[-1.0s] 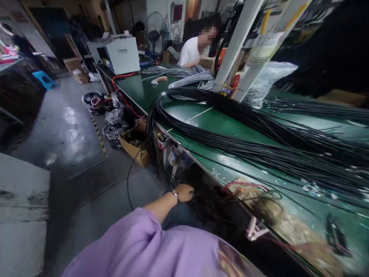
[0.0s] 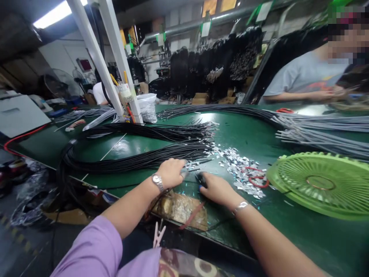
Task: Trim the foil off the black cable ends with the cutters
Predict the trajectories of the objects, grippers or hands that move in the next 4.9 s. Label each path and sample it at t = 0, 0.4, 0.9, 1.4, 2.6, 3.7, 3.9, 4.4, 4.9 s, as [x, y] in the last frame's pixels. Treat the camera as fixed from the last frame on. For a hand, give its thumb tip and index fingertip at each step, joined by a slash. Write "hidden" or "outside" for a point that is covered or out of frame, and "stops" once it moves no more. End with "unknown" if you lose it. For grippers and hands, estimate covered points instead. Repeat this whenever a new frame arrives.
small black cutters: [200, 179] [202, 177] [212, 170] [216, 171] [205, 173] [209, 176] [208, 174] [203, 172] [203, 171]
single black cable: [183, 172] [188, 170] [189, 166] [193, 172] [192, 170] stops
left hand: [185, 172]/[186, 165] [196, 172]/[193, 176] [196, 166]/[189, 166] [196, 175]/[196, 173] [202, 165]/[192, 172] [201, 172]/[193, 169] [197, 170]/[190, 167] [190, 170]/[189, 170] [191, 170]/[190, 170]
right hand: [204, 186]/[201, 180] [208, 181]/[203, 180] [207, 168]/[204, 170] [202, 168]/[206, 173] [205, 174]/[203, 177] [202, 172]/[204, 168] [204, 170]/[203, 173] [201, 172]/[195, 173] [201, 172]/[194, 173]

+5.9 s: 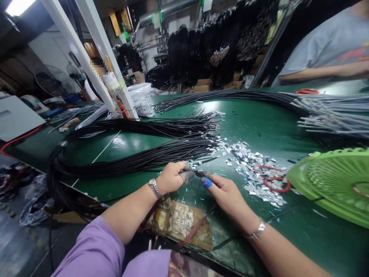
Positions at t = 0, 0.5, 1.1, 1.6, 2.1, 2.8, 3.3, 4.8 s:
small black cutters: [204, 175] [216, 179] [215, 174] [217, 185] [213, 183] [213, 185] [210, 179] [212, 181]
single black cable: [191, 171] [191, 171] [194, 183] [197, 182] [196, 184] [198, 186] [188, 171] [194, 177]
left hand: [195, 173]/[190, 178] [196, 175]/[188, 176] [196, 187]/[194, 188] [202, 184]/[191, 184] [204, 189]/[194, 188] [202, 187]/[192, 188] [186, 172]/[185, 175] [189, 179]/[188, 180]
right hand: [202, 178]/[196, 183] [205, 179]/[200, 173] [203, 176]/[209, 182] [210, 185]/[202, 180] [204, 184]/[204, 179] [209, 188]/[210, 188] [203, 181]/[204, 178] [206, 181]/[206, 187]

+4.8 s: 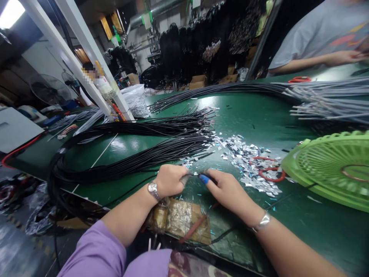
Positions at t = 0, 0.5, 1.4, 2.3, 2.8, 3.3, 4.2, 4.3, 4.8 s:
small black cutters: [209, 176] [209, 177] [207, 174] [212, 169] [202, 173] [205, 171] [212, 167] stops
single black cable: [191, 174] [193, 177] [194, 180] [188, 165] [189, 167] [191, 167] [194, 171] stops
left hand: [186, 177]/[186, 177] [197, 179]/[189, 179] [185, 184]/[187, 183] [193, 164]/[185, 169] [194, 169]/[187, 171] [194, 169]/[188, 172] [199, 172]/[192, 175] stops
right hand: [202, 176]/[203, 183] [203, 178]/[196, 171] [196, 180]/[200, 173] [202, 168]/[205, 172] [203, 176]/[199, 177] [202, 171]/[202, 178] [196, 171]/[200, 167] [196, 172]/[201, 169] [198, 168]/[199, 168]

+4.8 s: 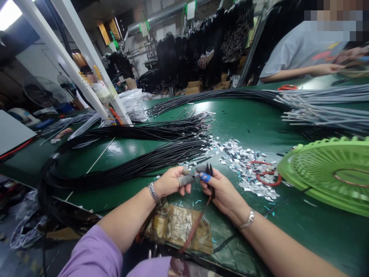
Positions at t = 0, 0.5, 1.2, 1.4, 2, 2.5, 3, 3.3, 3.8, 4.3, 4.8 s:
small black cutters: [209, 172] [209, 172] [203, 174] [203, 173] [201, 178] [199, 181] [198, 180] [199, 185] [198, 183] [194, 183] [203, 178]
single black cable: [194, 177] [194, 177] [192, 180] [193, 180] [189, 172] [189, 176] [189, 177] [187, 179] [188, 179] [184, 177] [190, 180]
left hand: [200, 177]/[192, 180] [200, 179]/[192, 181] [192, 184]/[193, 186] [199, 185]/[192, 184] [193, 173]/[186, 173] [193, 179]/[191, 178] [195, 178]/[190, 177] [187, 181]/[190, 183] [193, 180]/[192, 179] [188, 173]/[187, 172] [191, 182]/[194, 183]
right hand: [198, 174]/[198, 173] [196, 176]/[198, 171] [194, 180]/[194, 176] [194, 179]/[193, 174] [200, 181]/[197, 181] [198, 183]/[198, 188] [201, 183]/[198, 187] [203, 188]/[199, 190] [202, 186]/[199, 188] [195, 186]/[193, 187] [193, 180]/[195, 182]

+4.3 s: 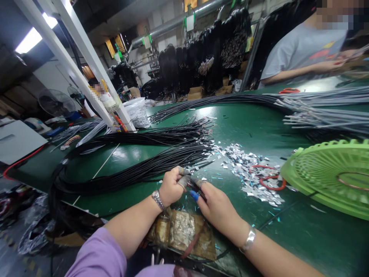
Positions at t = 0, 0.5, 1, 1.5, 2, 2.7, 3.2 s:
small black cutters: [196, 188] [205, 182] [206, 187] [206, 188] [210, 180] [207, 181] [206, 183]
single black cable: [187, 182] [192, 185] stops
left hand: [190, 178]/[189, 177] [193, 187]/[197, 188] [193, 189]/[199, 191] [199, 190]/[196, 187] [199, 188]/[196, 187] stops
right hand: [198, 191]/[195, 192] [195, 184]/[197, 186] [194, 187]/[194, 185] [195, 187]/[204, 193] [200, 177]/[198, 185] [198, 179]/[198, 188] [193, 186]/[193, 185]

